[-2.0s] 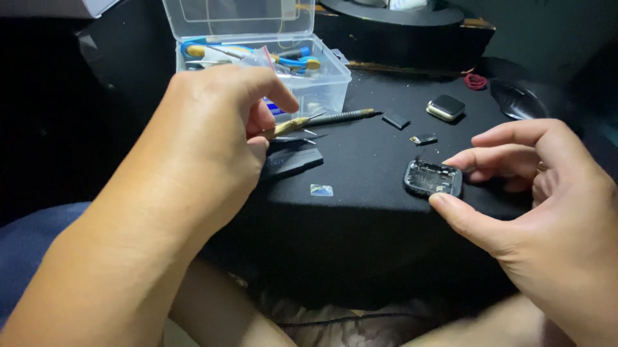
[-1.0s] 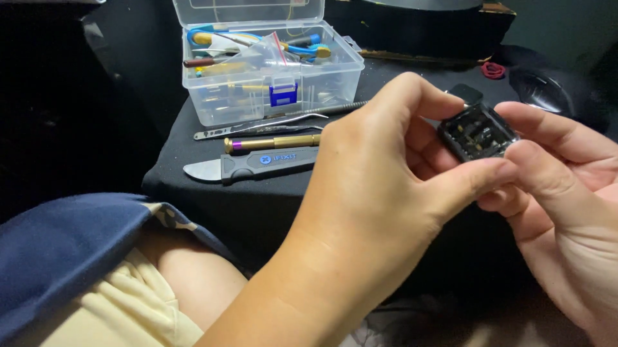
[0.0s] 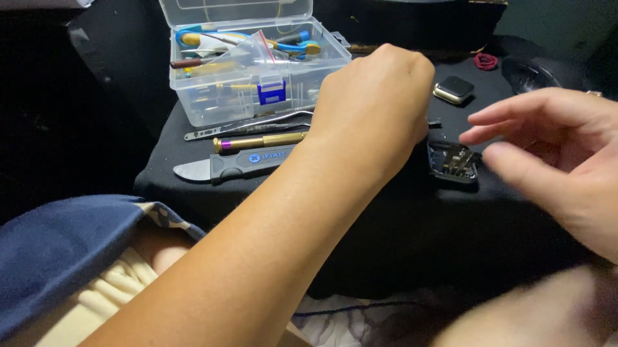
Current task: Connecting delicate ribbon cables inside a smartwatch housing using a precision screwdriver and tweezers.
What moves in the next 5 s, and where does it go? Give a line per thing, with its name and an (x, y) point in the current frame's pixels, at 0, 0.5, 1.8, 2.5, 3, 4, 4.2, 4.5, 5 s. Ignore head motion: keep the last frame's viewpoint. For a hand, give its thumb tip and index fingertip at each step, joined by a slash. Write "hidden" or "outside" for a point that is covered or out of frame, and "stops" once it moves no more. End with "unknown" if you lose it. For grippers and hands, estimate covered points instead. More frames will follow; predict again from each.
small black watch component with gold connector: (435, 123) (433, 128) (474, 127) (444, 157) (444, 157) (444, 156) (444, 157) (447, 157) (462, 147)
left hand: (397, 110)/(408, 99) (400, 118)/(410, 100) (434, 88)/(421, 119) (440, 189)/(423, 159) (439, 191)/(419, 160) (447, 198)/(420, 157) (448, 197)/(419, 157) (446, 196)/(421, 160) (454, 178)/(420, 157)
right hand: (485, 150)/(472, 121) (457, 188)/(464, 119) (486, 136)/(489, 118) (459, 162)/(458, 149) (461, 160)/(459, 149) (460, 162)/(458, 146) (458, 162)/(457, 147) (464, 163)/(460, 146) (478, 151)/(474, 139)

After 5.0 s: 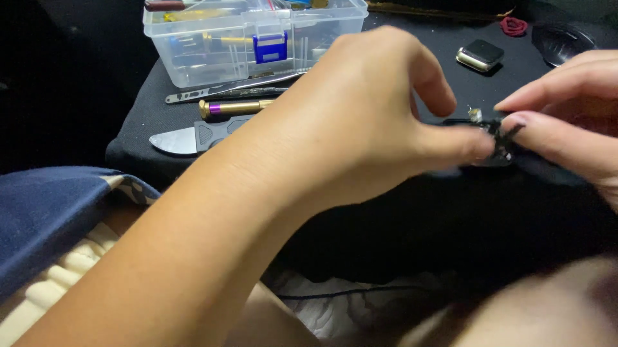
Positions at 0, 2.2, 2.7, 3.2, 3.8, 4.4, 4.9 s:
small black watch component with gold connector: (488, 120) (514, 102) (496, 116) (475, 134) (471, 133) stops
curved metal tweezers: (237, 90) (237, 90) (286, 87) (339, 96) (420, 110) (424, 113) (420, 117)
left hand: (491, 151)/(444, 128) (253, 74)/(258, 88) (280, 87)/(275, 93) (370, 38)/(356, 62) (398, 97)/(420, 114) (368, 114)/(424, 116) (388, 98)/(417, 123)
right hand: (504, 125)/(500, 111) (535, 111)/(526, 93) (518, 119)/(509, 106) (497, 129)/(487, 120) (495, 131)/(484, 122) stops

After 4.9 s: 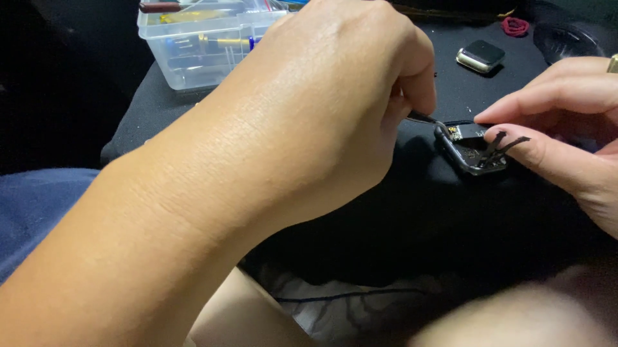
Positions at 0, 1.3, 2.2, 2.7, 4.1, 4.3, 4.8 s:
open dark smartwatch housing: (471, 148) (469, 161) (473, 158) (478, 151) (504, 151) (500, 146) (521, 148)
small black watch component with gold connector: (467, 132) (461, 144) (464, 142) (471, 134) hidden hidden hidden
curved metal tweezers: (415, 116) (412, 116) (431, 118) (441, 108) (261, 80) stops
gold precision screwdriver with purple band: (270, 102) (270, 102) (270, 102) (270, 102) (277, 108) (279, 105) (376, 8)
left hand: (383, 97)/(413, 121) (379, 109)/(408, 119) (475, 196)/(419, 127) (459, 168)/(442, 129) (264, 104)/(260, 122) (261, 99)/(242, 129) outside/(284, 18)
right hand: (489, 130)/(480, 122) (471, 147)/(473, 143) (475, 155)/(479, 137) (479, 148)/(489, 131) (482, 184)/(475, 121) (503, 180)/(509, 78) (512, 180)/(554, 96)

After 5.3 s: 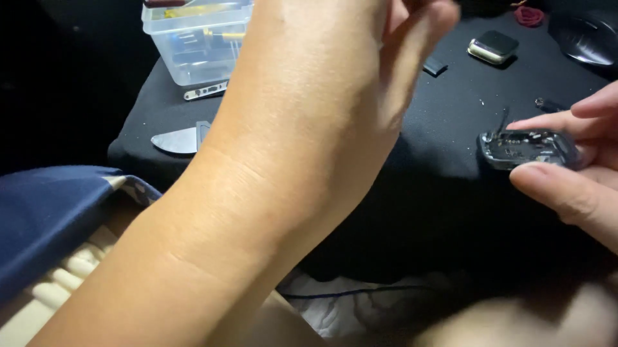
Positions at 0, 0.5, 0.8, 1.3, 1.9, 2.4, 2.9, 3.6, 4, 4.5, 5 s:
open dark smartwatch housing: (528, 150) (508, 160) (513, 160) (522, 161) (529, 163) (534, 163) (531, 162) (515, 161) (519, 161) (515, 161) (513, 160)
gold precision screwdriver with purple band: (429, 23) (478, 43) (481, 39) (500, 49) (549, 40) (524, 49) (519, 52) (488, 53) (497, 52) (484, 48) (485, 49)
left hand: (438, 26)/(425, 37) (519, 110)/(512, 111) (528, 109)/(527, 104) (522, 120)/(528, 105) (508, 121)/(518, 93) (521, 119)/(532, 78) (533, 97)/(542, 40) (524, 108)/(527, 31) (513, 105)/(504, 19) (517, 90)/outside (503, 98)/outside
right hand: (522, 180)/(567, 114) (490, 166)/(560, 113) (497, 160)/(567, 115) (489, 164)/(571, 117) (486, 162)/(570, 116) (491, 162)/(573, 117) (489, 152)/(571, 119) (491, 157)/(568, 120) (499, 162)/(570, 123) (492, 155)/(568, 119) (495, 161)/(566, 123)

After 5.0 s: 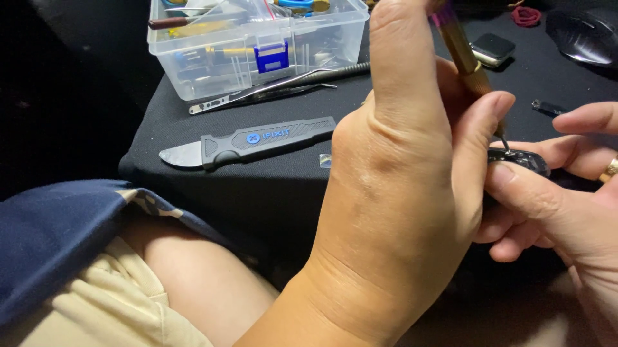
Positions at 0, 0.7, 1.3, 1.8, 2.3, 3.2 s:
open dark smartwatch housing: (510, 161) (504, 164) (505, 168) (520, 162) (528, 152) (531, 151)
gold precision screwdriver with purple band: (467, 64) (463, 65) (474, 80) (435, 138) (456, 146) (499, 163)
left hand: (490, 106)/(445, 4) (485, 99)/(438, 9) (540, 91)/(517, 1) (554, 141)/(545, 68) (490, 153)/(486, 94) (509, 141)/(515, 99)
right hand: (492, 162)/(562, 123) (490, 171)/(562, 123) (478, 179)/(569, 128) (480, 174)/(594, 129) (492, 169)/(568, 114) (492, 181)/(577, 120)

